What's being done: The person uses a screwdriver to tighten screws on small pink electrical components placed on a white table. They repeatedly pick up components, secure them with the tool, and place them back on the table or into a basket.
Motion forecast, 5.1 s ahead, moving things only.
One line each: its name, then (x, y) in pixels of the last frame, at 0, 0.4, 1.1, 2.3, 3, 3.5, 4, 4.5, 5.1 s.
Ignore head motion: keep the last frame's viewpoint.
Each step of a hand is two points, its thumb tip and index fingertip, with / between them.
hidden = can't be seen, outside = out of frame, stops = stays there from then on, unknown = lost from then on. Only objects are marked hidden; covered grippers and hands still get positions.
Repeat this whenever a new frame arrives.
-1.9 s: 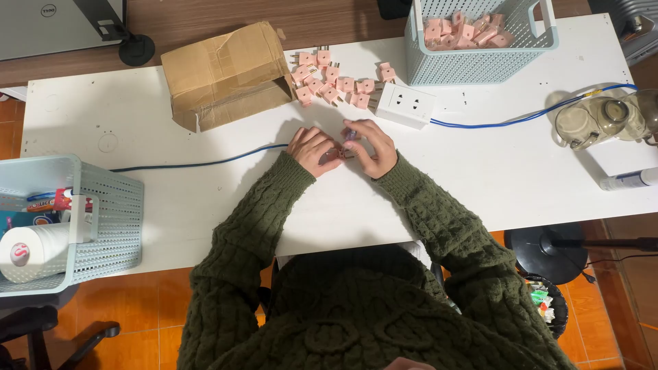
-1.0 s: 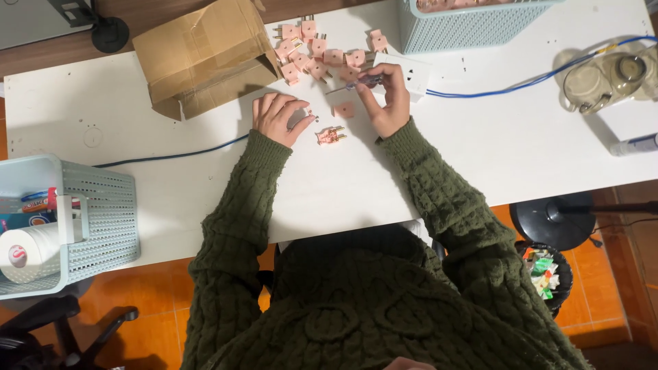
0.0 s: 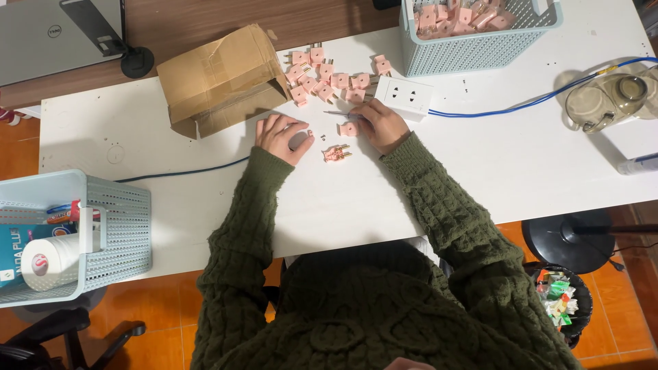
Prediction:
small metal plug pin: (311, 134) (310, 135) (302, 132) (325, 143) (336, 140) stops
left hand: (313, 140)/(306, 132) (296, 153)/(288, 150) (308, 139)/(310, 135) (326, 147)/(325, 136) (325, 145)/(314, 151) stops
right hand: (359, 119)/(354, 112) (357, 120)/(351, 115) (335, 141)/(338, 130) (331, 144)/(334, 141) (336, 138)/(340, 137) stops

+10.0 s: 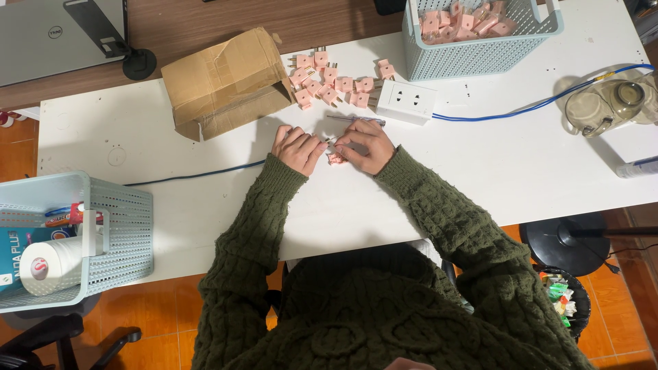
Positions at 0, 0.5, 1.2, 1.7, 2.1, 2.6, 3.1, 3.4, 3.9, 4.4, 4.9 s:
small metal plug pin: (334, 144) (334, 143) (346, 149) (346, 151) (345, 151) (339, 152) stops
left hand: (325, 146)/(316, 149) (324, 144)/(316, 146) (337, 167)/(320, 157) (336, 163)/(321, 162) (335, 162)/(321, 161) (318, 150)/(316, 160) (322, 150)/(317, 161) (328, 151)/(320, 159) (333, 153)/(319, 160) (323, 150)/(316, 159) (325, 152)/(320, 159)
right hand: (337, 147)/(338, 144) (336, 148)/(338, 143) (346, 153)/(349, 144) (346, 158)/(350, 148) (346, 155)/(350, 148) (338, 152)/(342, 149) stops

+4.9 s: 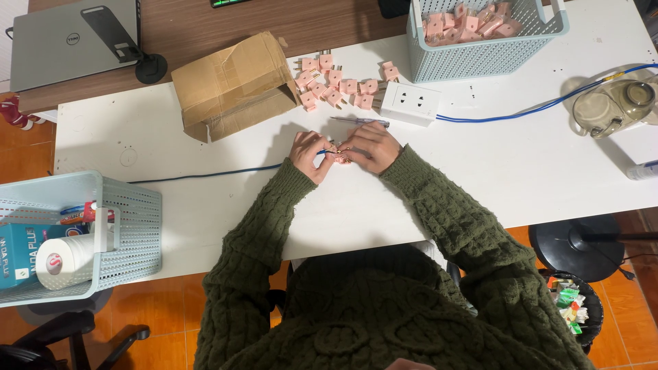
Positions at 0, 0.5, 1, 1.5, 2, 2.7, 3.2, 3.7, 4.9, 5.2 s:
small metal plug pin: (340, 152) (343, 147) (345, 142) (348, 138) stops
left hand: (330, 152)/(324, 159) (331, 153)/(324, 159) (332, 154)/(324, 159) (330, 141)/(321, 155) stops
right hand: (340, 152)/(340, 149) (336, 157)/(339, 152) (337, 156)/(338, 151) (344, 141)/(346, 136) stops

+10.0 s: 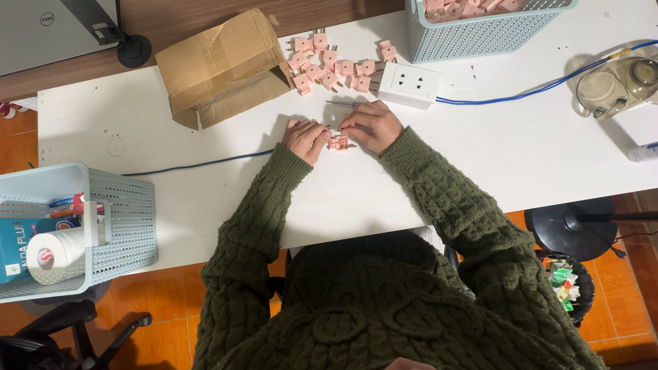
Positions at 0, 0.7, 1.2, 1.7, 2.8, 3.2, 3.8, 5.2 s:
left hand: (331, 134)/(324, 142) (341, 160)/(336, 124) (337, 156)/(336, 129) (334, 153)/(336, 131) (331, 146)/(335, 141) (336, 151)/(333, 145) (336, 148)/(340, 134) (336, 150)/(342, 139)

